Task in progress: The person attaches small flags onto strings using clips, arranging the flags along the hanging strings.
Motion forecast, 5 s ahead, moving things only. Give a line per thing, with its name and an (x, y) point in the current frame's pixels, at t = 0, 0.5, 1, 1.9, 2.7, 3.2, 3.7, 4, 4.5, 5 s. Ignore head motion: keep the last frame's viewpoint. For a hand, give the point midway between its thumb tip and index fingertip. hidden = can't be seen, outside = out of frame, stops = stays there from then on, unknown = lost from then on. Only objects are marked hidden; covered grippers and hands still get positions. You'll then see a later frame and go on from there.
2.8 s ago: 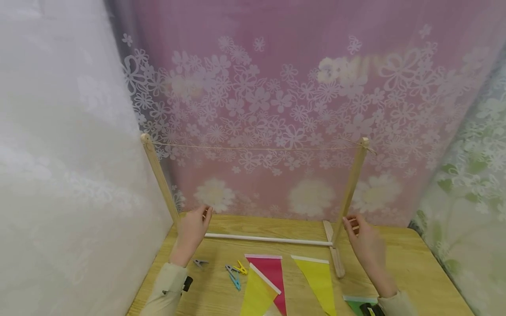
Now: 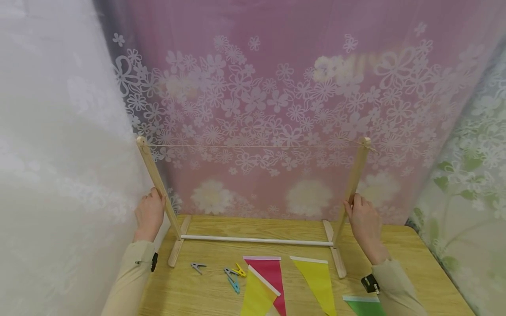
wooden stand with string and white crossbar: (257, 241) (260, 241) (265, 241) (270, 242) (274, 242) (278, 242) (283, 242) (285, 243) (288, 242) (290, 243)
left hand: (166, 195) (170, 195) (175, 196) (180, 199) (185, 195) (190, 199) (195, 198) (198, 198) (200, 198) (202, 197)
right hand: (353, 204) (356, 203) (362, 204) (369, 203) (376, 204) (382, 205) (387, 206) (390, 206) (394, 206) (396, 207)

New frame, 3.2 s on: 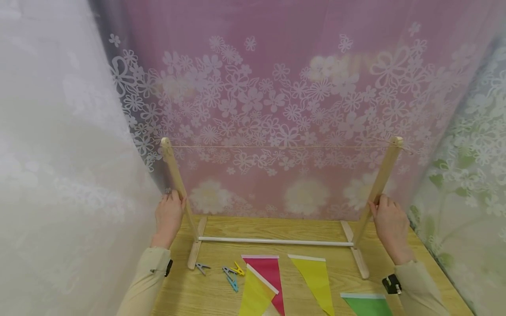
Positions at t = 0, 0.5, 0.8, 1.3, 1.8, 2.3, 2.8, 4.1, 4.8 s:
wooden stand with string and white crossbar: (276, 241) (280, 242) (282, 242) (285, 242) (287, 242) stops
left hand: (188, 199) (193, 198) (195, 198) (198, 198) (200, 197) (203, 198) (204, 198) (204, 197) (203, 205)
right hand: (378, 204) (383, 205) (387, 205) (390, 205) (393, 205) (395, 205) (396, 205) (396, 205) (393, 209)

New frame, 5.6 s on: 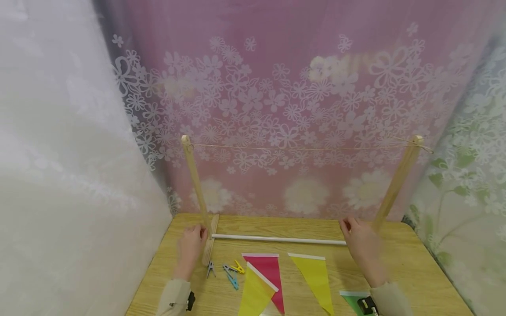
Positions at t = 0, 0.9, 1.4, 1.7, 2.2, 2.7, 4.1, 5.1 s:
yellow triangular flag: (255, 293) (255, 293) (255, 293) (255, 293) (255, 295) (257, 296) (266, 281) (261, 264)
grey clothespin: (211, 269) (211, 269) (211, 267) (211, 266) (210, 267) (211, 265) (224, 252) (221, 237)
left hand: (211, 230) (216, 268) (219, 271) (218, 272) (215, 272) (216, 269) (228, 246) (226, 227)
right hand: (345, 225) (291, 264) (280, 282) (281, 284) (282, 288) (281, 285) (282, 260) (280, 245)

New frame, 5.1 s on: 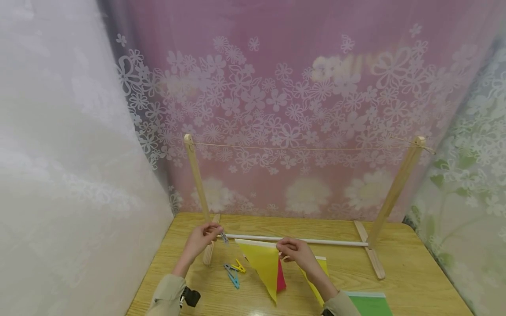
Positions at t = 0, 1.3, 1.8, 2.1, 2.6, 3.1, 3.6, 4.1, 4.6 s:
yellow triangular flag: (263, 262) (251, 229) (245, 219) (241, 210) (234, 197) (231, 186) (230, 178) (226, 175) (225, 173)
grey clothespin: (224, 236) (216, 196) (216, 181) (214, 169) (211, 153) (209, 128) (211, 128) (212, 136) (213, 138)
left hand: (228, 227) (221, 187) (222, 172) (221, 160) (217, 142) (214, 117) (217, 117) (219, 125) (219, 129)
right hand: (282, 244) (270, 214) (265, 203) (261, 194) (252, 180) (250, 169) (248, 161) (246, 158) (244, 155)

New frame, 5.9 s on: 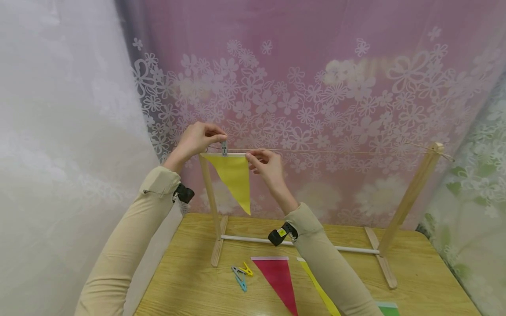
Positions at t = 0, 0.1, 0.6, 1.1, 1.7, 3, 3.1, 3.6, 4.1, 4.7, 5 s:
left hand: (232, 138) (232, 138) (232, 139) (232, 140) (232, 140) (234, 141) (234, 140) (235, 138) (232, 130) (215, 131) (212, 150)
right hand: (252, 154) (252, 153) (251, 153) (251, 154) (250, 155) (251, 156) (251, 157) (252, 157) (256, 159) (283, 169) (288, 176)

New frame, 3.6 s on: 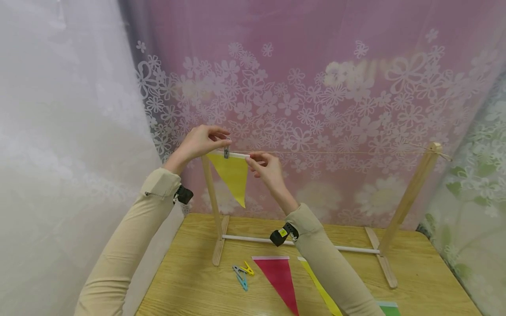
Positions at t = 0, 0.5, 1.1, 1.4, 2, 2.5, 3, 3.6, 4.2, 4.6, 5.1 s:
blue clothespin: (240, 278) (240, 278) (240, 278) (240, 278) (240, 278) (240, 278) (240, 278) (242, 280) (243, 277) (245, 273) (247, 265)
left hand: (236, 138) (234, 130) (217, 132) (213, 150) (221, 190) (242, 227) (251, 262) (251, 280) (248, 275) (249, 273) (253, 264)
right hand: (253, 157) (257, 158) (284, 169) (288, 176) (294, 197) (295, 222) (287, 240) (287, 253) (290, 257) (290, 258) (291, 252)

